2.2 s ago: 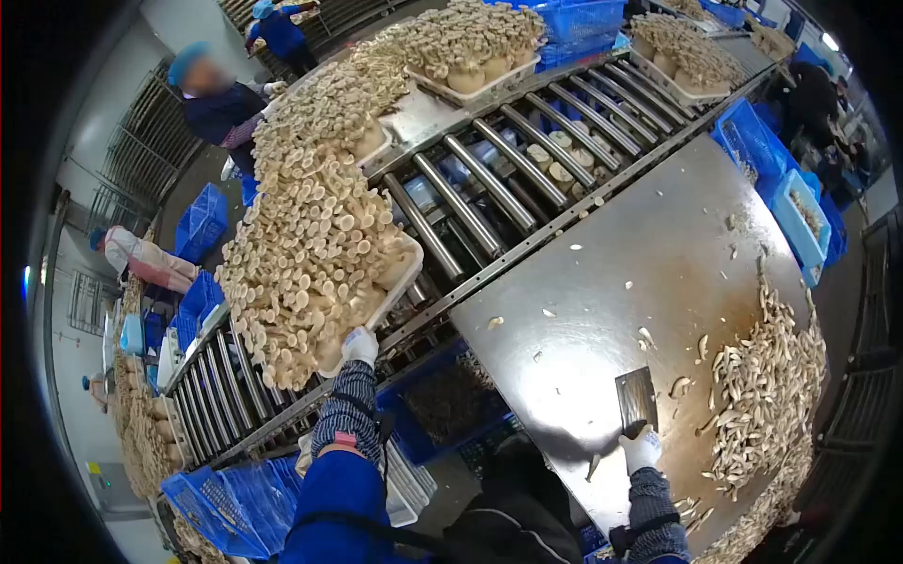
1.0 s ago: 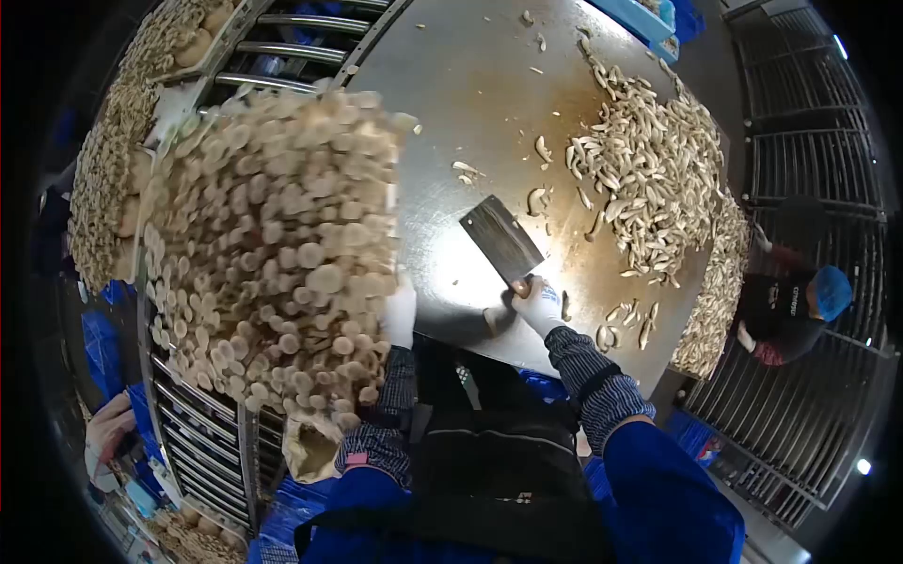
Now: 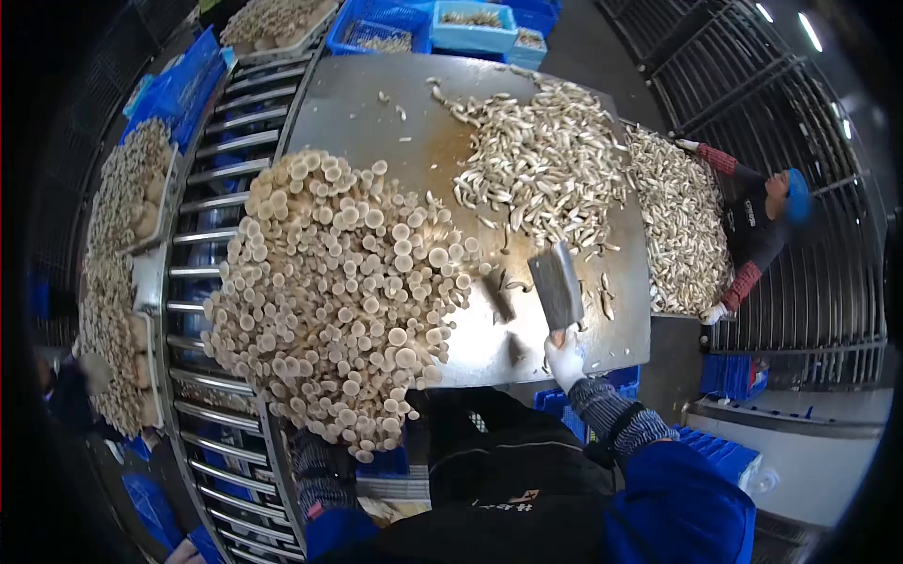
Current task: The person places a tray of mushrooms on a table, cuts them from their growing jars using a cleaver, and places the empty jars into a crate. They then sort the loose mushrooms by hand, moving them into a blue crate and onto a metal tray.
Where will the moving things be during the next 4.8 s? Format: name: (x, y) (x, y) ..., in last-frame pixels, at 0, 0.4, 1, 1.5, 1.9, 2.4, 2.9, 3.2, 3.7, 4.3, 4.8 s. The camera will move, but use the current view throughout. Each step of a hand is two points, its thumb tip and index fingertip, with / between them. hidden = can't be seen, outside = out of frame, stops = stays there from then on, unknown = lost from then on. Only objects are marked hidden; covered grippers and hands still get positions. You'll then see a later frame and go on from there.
white tray of mushroom jars: (339, 296) (333, 316) (360, 340) (366, 271) (350, 248) (369, 236) (369, 251) (365, 254) (366, 263) (368, 257) (342, 232)
cleaver: (556, 289) (558, 301) (631, 260) (547, 273) (520, 232) (567, 226) (485, 250) (488, 214) (490, 209) (494, 219) (488, 206)
mushroom cluster: hidden hidden (415, 271) (434, 206) (454, 210) (458, 208) (455, 207) (452, 211) (447, 214) (449, 215) (449, 193)
left hand: (293, 394)/(291, 382) (290, 409)/(289, 392) (310, 390)/(295, 406) (305, 294)/(273, 302) (435, 317)/(451, 280) (462, 272)/(498, 251) (481, 193)/(511, 140) (487, 175)/(501, 144) (488, 177)/(502, 145) (494, 164)/(500, 149) (464, 123)/(450, 80)
right hand: (550, 340)/(558, 337) (550, 365)/(557, 362) (619, 307)/(613, 319) (600, 314)/(588, 298) (580, 277)/(568, 250) (603, 286)/(594, 267) (565, 275)/(554, 250) (562, 228)/(570, 228) (569, 224)/(580, 228) (564, 240)/(560, 224) (549, 214)/(564, 217)

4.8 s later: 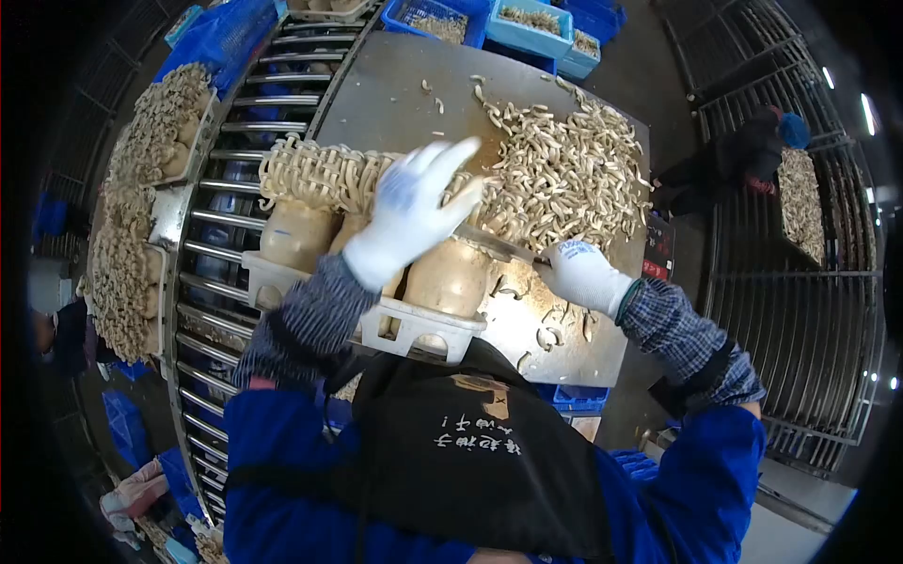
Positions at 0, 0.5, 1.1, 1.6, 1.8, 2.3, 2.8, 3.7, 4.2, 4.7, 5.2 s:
white tray of mushroom jars: (370, 268) (359, 254) (381, 251) (404, 249) (414, 243) (406, 251) (398, 258) (389, 250) (380, 247) (390, 250) (393, 244)
cleaver: (491, 244) (477, 242) (474, 245) (474, 245) (470, 246) (470, 246) (470, 247) (470, 255) (454, 258) (457, 244) (457, 250)
mushroom cluster: (466, 204) (480, 219) (482, 205) (477, 116) stops
left hand: (480, 196)/(478, 151) (440, 299)/(435, 264) (437, 308)/(450, 289) (435, 307)/(441, 275) (453, 304)/(447, 270) (450, 307)/(447, 274) (441, 302)/(451, 276) (434, 307)/(441, 282) (444, 307)/(440, 270) stops
right hand: (539, 265)/(553, 266) (531, 260)/(543, 262) (525, 264)/(530, 264) (525, 273)/(525, 270) (522, 272)/(522, 268) (516, 277)/(522, 269) (514, 277)/(522, 269) (519, 277)/(523, 275) (498, 271)/(499, 271) (498, 259)/(505, 260) (499, 263)/(506, 262)

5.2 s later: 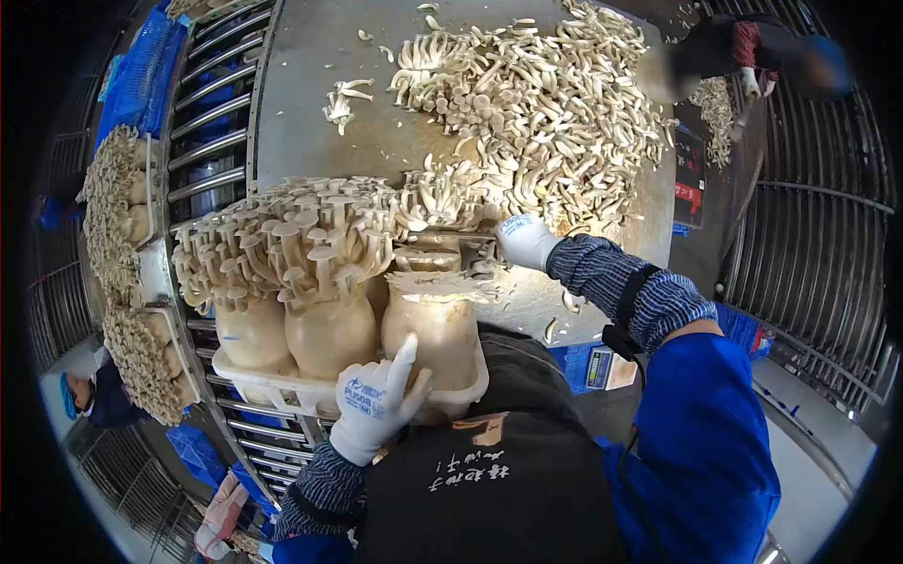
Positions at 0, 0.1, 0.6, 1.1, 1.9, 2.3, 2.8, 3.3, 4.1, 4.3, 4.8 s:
white tray of mushroom jars: (343, 317) (343, 318) (353, 305) (336, 334) (318, 384) (308, 366) (304, 355) (315, 361) (307, 356) (310, 347) (316, 331)
cleaver: (444, 243) (445, 243) (437, 232) (457, 247) (322, 317) (347, 283) (346, 264) (358, 261) (371, 240) (382, 213) (367, 243)
left hand: (423, 375)/(411, 336) (421, 375)/(409, 340) (425, 379)/(416, 345) (402, 384)/(412, 372) (320, 378)/(296, 345) (319, 364)/(297, 331) (322, 373)/(320, 359) (321, 373)/(313, 362) (328, 367)/(307, 347) stops
right hand: (500, 250)/(509, 243) (497, 251)/(503, 251) (469, 235)/(473, 231) (486, 279)/(503, 271) (399, 348)/(413, 327) (405, 315)/(423, 297) (389, 274)/(409, 262) (411, 279)/(424, 272) (400, 249)/(413, 242) (421, 231)/(431, 230) (423, 250)/(426, 247)

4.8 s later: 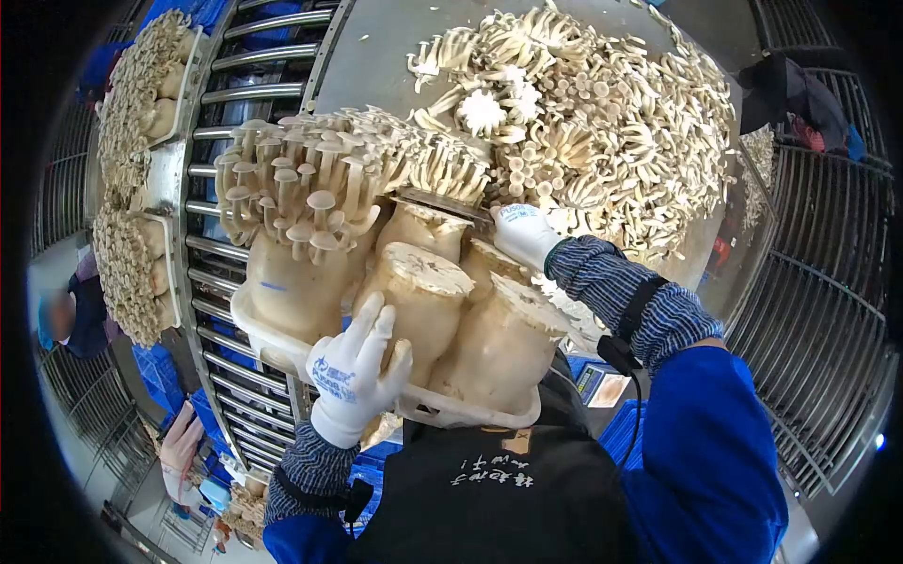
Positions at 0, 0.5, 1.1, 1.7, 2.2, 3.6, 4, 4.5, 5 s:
white tray of mushroom jars: (395, 296) (391, 301) (377, 302) (395, 312) (404, 325) (392, 333) (452, 351) (459, 391) (452, 381)
cleaver: (442, 204) (450, 207) (441, 203) (435, 194) (440, 210) (484, 274) (585, 298) (389, 311) (413, 237)
left hand: (399, 344)/(388, 310) (389, 348)/(384, 311) (388, 352)/(381, 323) (399, 351)/(391, 322) (393, 363)/(383, 336) (254, 311)/(251, 278) (326, 311)/(309, 275) (354, 345)/(349, 304) (382, 329)/(357, 272)
right hand: (504, 230)/(504, 228) (503, 226)/(497, 216) (496, 225)/(498, 223) (477, 211)/(482, 211) (471, 232)/(479, 221) (539, 313)/(528, 273) (599, 348)/(602, 317) (484, 374)/(488, 330) (494, 306)/(516, 284)

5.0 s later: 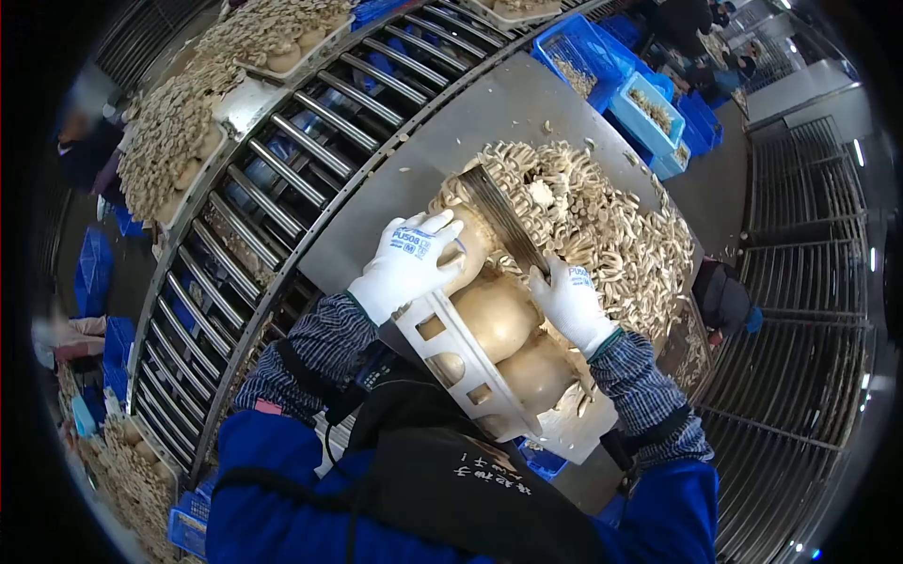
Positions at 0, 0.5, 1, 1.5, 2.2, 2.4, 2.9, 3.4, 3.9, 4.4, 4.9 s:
white tray of mushroom jars: (480, 324) (492, 308) (494, 300) (495, 296) (485, 284) (495, 282) (499, 291) (494, 289) (477, 279) (453, 301) (454, 334)
cleaver: (504, 219) (477, 216) (480, 228) (481, 229) (472, 227) (476, 233) (466, 229) (461, 231) (459, 224) (467, 224) (583, 344)
left hand: (457, 262)/(455, 225) (469, 260)/(470, 224) (449, 261)/(461, 235) (455, 259)/(462, 232) (462, 260)/(469, 230) (458, 262)/(468, 232) (438, 268)/(436, 244) (437, 270)/(448, 241) (444, 268)/(455, 238) (346, 289)/(325, 255) (358, 368)/(374, 358)
right hand: (534, 271)/(543, 271) (508, 259)/(511, 260) (517, 263)/(521, 267) (511, 262)/(515, 264) (497, 255)/(498, 258) (502, 261)/(504, 266) (503, 263)/(502, 264) (498, 267)/(496, 269) (482, 246)/(482, 249) (505, 251)/(506, 253) (568, 381)/(574, 377)

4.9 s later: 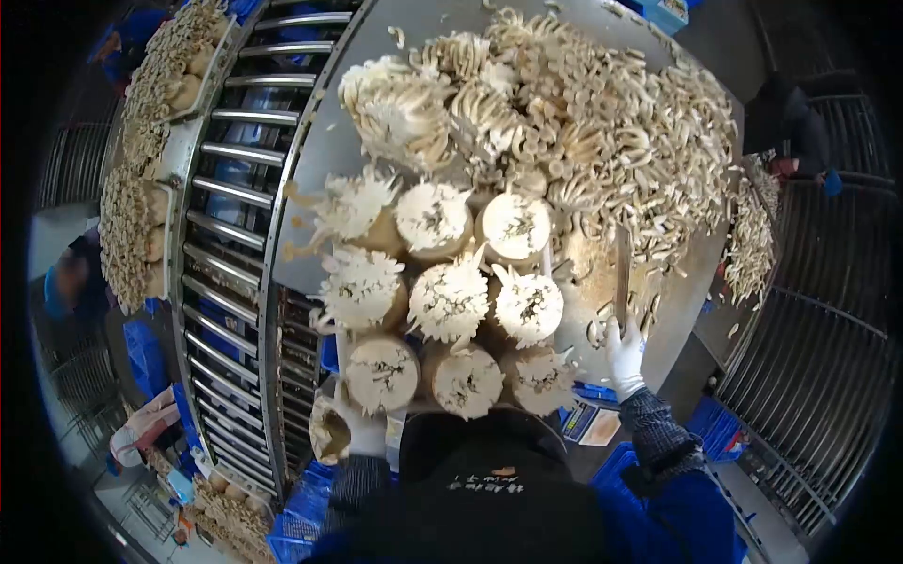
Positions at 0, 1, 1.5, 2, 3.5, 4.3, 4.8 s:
white tray of mushroom jars: (444, 299) (436, 301) (429, 295) (429, 295) (441, 309) (475, 349) (475, 349)
cleaver: (622, 265) (596, 272) stops
small brown mushroom scrap: (299, 226) (326, 204) (331, 204) (315, 244) hidden hidden hidden
left hand: (338, 380)/(359, 359) (367, 242)/(344, 234) (357, 201)/(340, 196) (322, 246)/(329, 245) (357, 302)/(345, 280) (523, 355)/(527, 350) (468, 427)/(491, 411)
right hand: (610, 323)/(619, 312) (570, 299)/(589, 283) (462, 277)/(507, 246) (449, 263)/(496, 236) (537, 398)/(555, 369) (562, 395)/(560, 401) (545, 420)/(550, 399)

